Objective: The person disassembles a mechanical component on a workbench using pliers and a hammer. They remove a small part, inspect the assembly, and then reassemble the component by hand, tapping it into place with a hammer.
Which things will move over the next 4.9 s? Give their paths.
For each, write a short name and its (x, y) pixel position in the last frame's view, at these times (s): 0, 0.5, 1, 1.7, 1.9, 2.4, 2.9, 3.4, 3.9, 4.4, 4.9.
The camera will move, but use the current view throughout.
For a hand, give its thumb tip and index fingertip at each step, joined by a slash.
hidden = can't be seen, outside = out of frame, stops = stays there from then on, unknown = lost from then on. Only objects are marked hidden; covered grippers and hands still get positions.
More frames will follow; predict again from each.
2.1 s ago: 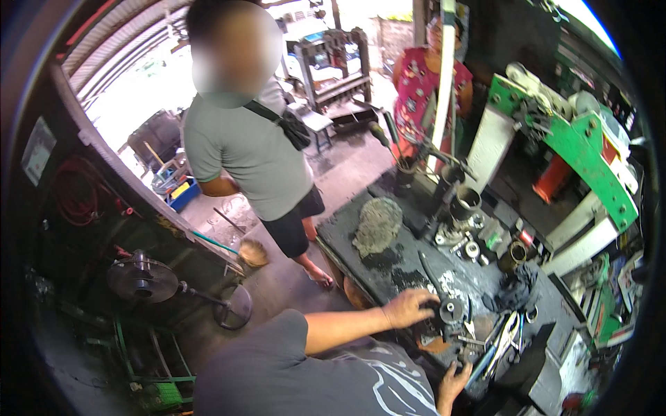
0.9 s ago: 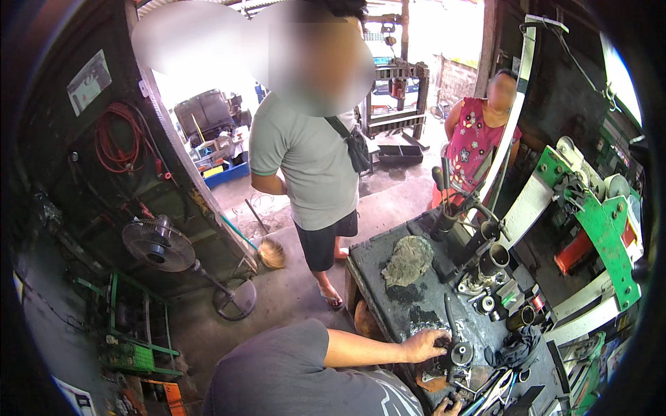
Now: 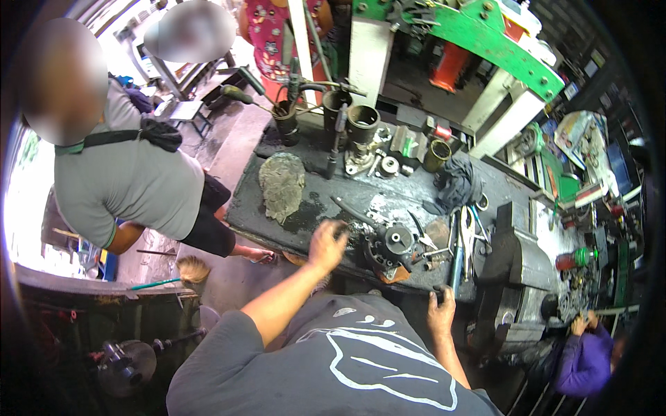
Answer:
left hand: (348, 233)/(345, 225) (320, 208)/(316, 203) (386, 218)/(395, 214) (381, 226)/(393, 222) (380, 230)/(396, 226) (385, 231)/(400, 231) (322, 145)/(318, 136) (348, 228)/(343, 220) (388, 264)/(398, 262) (369, 255)/(365, 241) (376, 249)/(375, 238)
right hand: (432, 294)/(436, 288) (427, 316)/(433, 310) (431, 309)/(437, 303) (440, 318)/(445, 313) (439, 319)/(444, 314) (439, 317)/(444, 312) (432, 324)/(439, 319) (439, 298)/(445, 291) (401, 277)/(407, 263) (419, 248)/(419, 240) (414, 253)/(422, 240)

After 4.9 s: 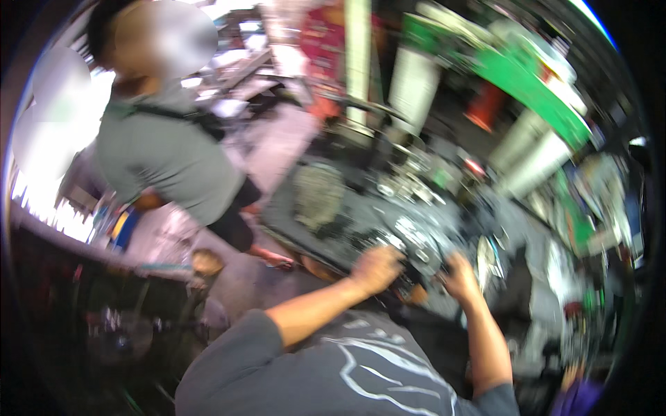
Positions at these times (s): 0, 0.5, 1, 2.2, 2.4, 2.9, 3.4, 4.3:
dark blue-grey rag: (481, 215) (481, 215) (481, 215) (481, 215) (481, 215) (481, 215) (481, 215) (523, 247)
left hand: (399, 267)/(399, 256) (405, 262)/(405, 250) (401, 265)/(402, 253) (387, 258)/(388, 250) (388, 258)/(389, 249) (381, 252)/(386, 241) (481, 235)/(502, 217) (518, 241)/(522, 240)
right hand: (433, 275)/(442, 264) (440, 271)/(442, 266) (433, 278)/(441, 273) (486, 253)/(490, 248) (484, 250)/(488, 247) (443, 287)/(458, 275) (470, 327)/(491, 318) (491, 340)/(492, 318)

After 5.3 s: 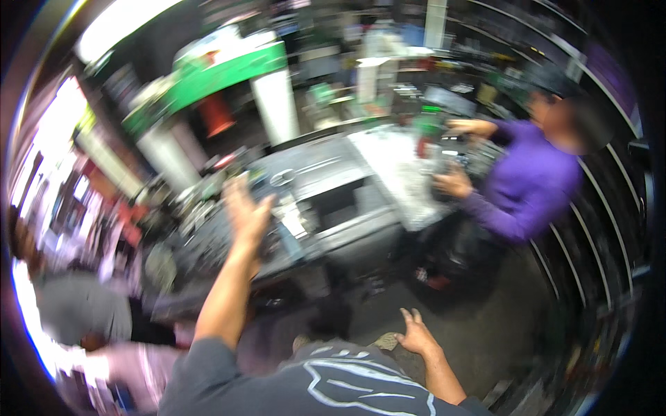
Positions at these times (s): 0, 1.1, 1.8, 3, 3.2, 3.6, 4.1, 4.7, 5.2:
thin steel driver bit: hidden hidden hidden hidden hidden hidden (467, 40) (506, 104) (529, 161)
left hand: (270, 198)/(242, 176) (423, 287)/(417, 284) (479, 298)/(471, 301) (493, 188)/(489, 192) (479, 166)/(475, 169) (473, 163)/(470, 164) (461, 176)/(461, 179) (534, 144)/(530, 139) (535, 165)/(531, 161)
right hand: (396, 336)/(405, 309) (517, 334)/(522, 325) (561, 258)/(560, 251) (470, 63)/(466, 59) (436, 55)/(433, 55) (425, 58)/(422, 58) (469, 39)/(466, 36) (542, 129)/(540, 127) (523, 157)/(518, 156)

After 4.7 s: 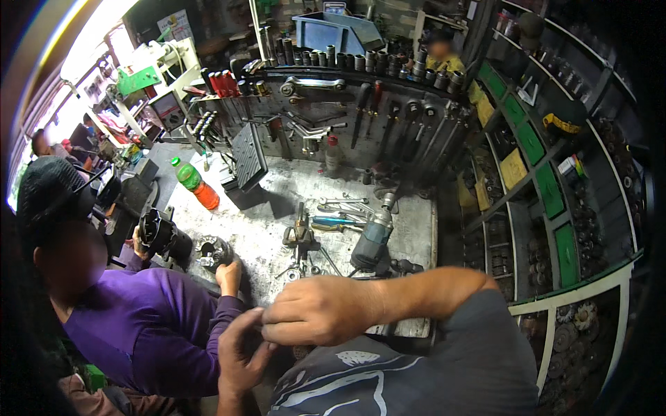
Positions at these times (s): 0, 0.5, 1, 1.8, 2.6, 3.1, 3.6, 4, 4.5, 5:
red-handled impact driver: hidden hidden hidden hidden hidden hidden (121, 104) (77, 209) (53, 249) (65, 222)
thin steel driver bit: (224, 204) (241, 337) hidden hidden hidden hidden hidden hidden (74, 284) (69, 245)
left hand: (273, 336)/(265, 318) (256, 356)/(253, 343) (261, 375)/(260, 370) (259, 412)/(262, 414) (236, 402)/(241, 404) (261, 413)/(266, 413) (251, 400)/(257, 402) (141, 359)/(144, 355) (75, 283)/(75, 278) (67, 246)/(72, 242)
right hand: (291, 341)/(270, 330) (329, 329)/(322, 318) (320, 329)/(315, 318) (265, 225)/(264, 218) (235, 136)/(237, 135) (244, 139)/(241, 136) (140, 89)/(146, 82) (79, 223)/(79, 201) (50, 256)/(54, 257) (52, 226)/(57, 226)

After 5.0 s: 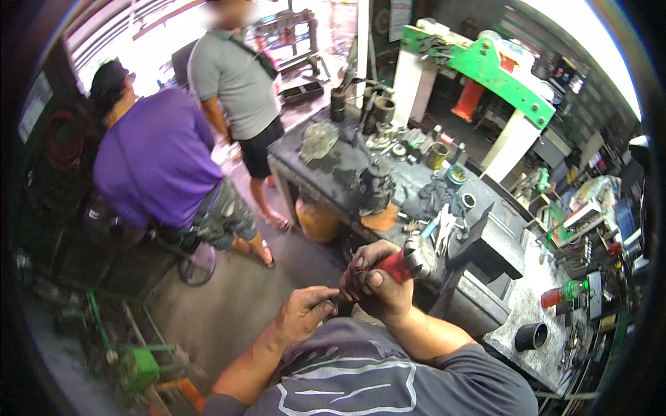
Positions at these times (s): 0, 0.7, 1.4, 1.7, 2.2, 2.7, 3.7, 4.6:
alternator with black hose: (375, 187) (379, 190) (381, 201) (381, 202) (380, 201) (391, 210) (400, 209) (402, 213)
red-handled impact driver: (396, 266) (408, 142) (406, 161) (404, 161) (406, 161) (415, 173) (425, 161) (432, 171)
thin steel driver bit: (337, 298) (385, 156) hidden hidden hidden (393, 178) (400, 173) (406, 181)
left hand: (334, 303)/(343, 291) (387, 173)/(393, 167) (387, 185)/(395, 182) (388, 186)/(393, 182) (387, 186)/(395, 182) (392, 200)/(402, 193) (403, 200)/(408, 195) (401, 202)/(409, 195)
right hand: (370, 279)/(360, 265) (398, 134)/(408, 106) (394, 147)/(410, 124) (391, 148)/(403, 124) (394, 148)/(407, 123) (403, 162)/(413, 138) (404, 138)/(399, 119) (419, 161)/(427, 147)

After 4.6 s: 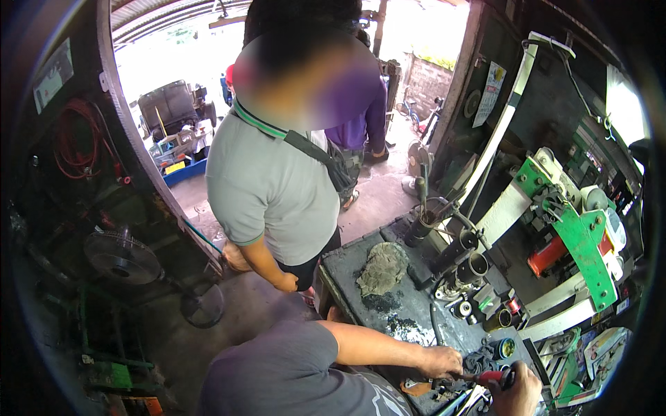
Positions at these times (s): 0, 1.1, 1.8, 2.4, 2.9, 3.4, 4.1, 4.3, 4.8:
right hand: (490, 383)/(504, 371) (480, 384)/(497, 361) (484, 378)/(502, 361) (487, 379)/(505, 358) (492, 381)/(510, 365) (483, 377)/(501, 373) (494, 374)/(516, 364) (482, 387)/(498, 359) (487, 373)/(513, 358)

